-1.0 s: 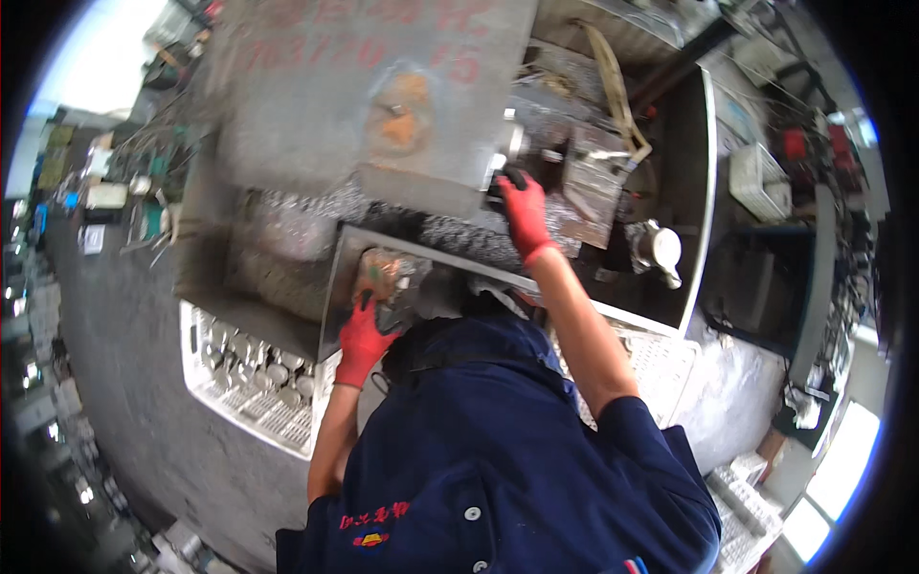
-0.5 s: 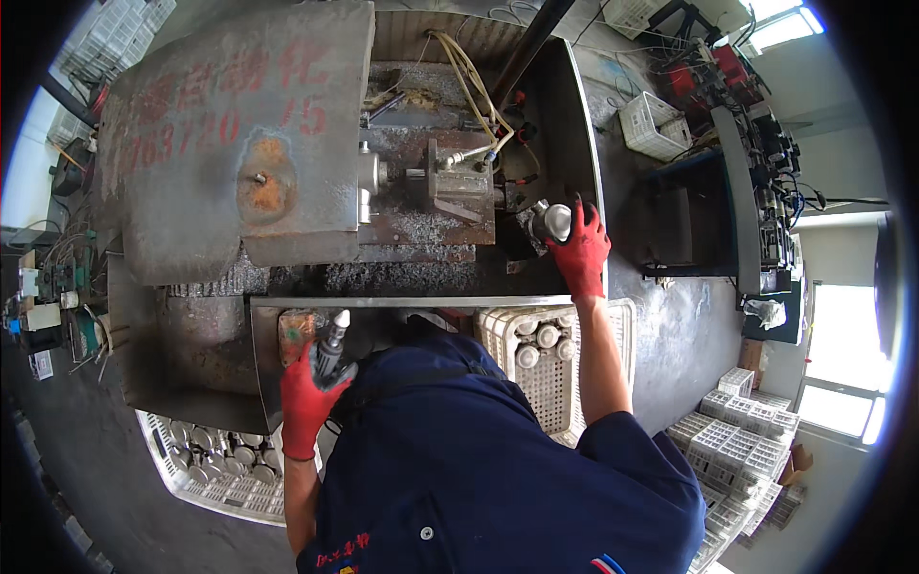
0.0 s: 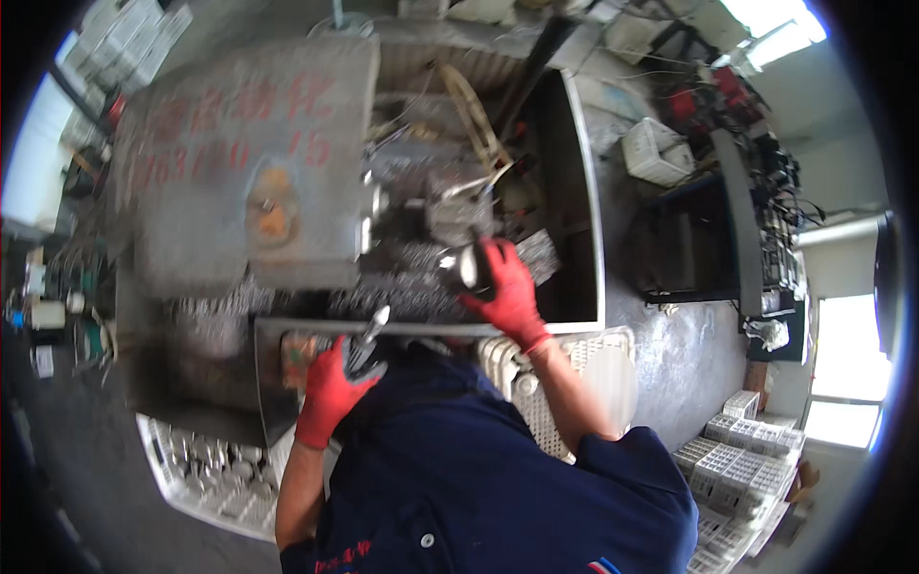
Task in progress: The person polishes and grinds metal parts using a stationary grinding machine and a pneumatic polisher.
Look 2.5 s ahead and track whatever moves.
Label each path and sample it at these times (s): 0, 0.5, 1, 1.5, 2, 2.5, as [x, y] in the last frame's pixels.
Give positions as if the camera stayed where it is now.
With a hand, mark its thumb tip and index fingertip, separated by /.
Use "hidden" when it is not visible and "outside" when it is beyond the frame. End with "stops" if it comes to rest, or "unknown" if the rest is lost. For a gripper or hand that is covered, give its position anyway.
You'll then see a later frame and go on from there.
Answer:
shiny cylindrical metal housing: [464, 268] [437, 270] [444, 258] [428, 265] [425, 262] [400, 268]
handheld pneumatic polisher: [365, 343] [369, 335] [367, 323] [376, 324] [386, 323] [377, 330]
left hand: [382, 372]/[356, 343] [387, 365]/[360, 332] [383, 356]/[353, 322] [393, 349]/[361, 314] [399, 350]/[371, 314] [384, 359]/[359, 316]
right hand: [461, 295]/[481, 237] [438, 297]/[460, 234] [451, 278]/[452, 242] [438, 300]/[447, 258] [432, 289]/[440, 252] [422, 278]/[409, 226]

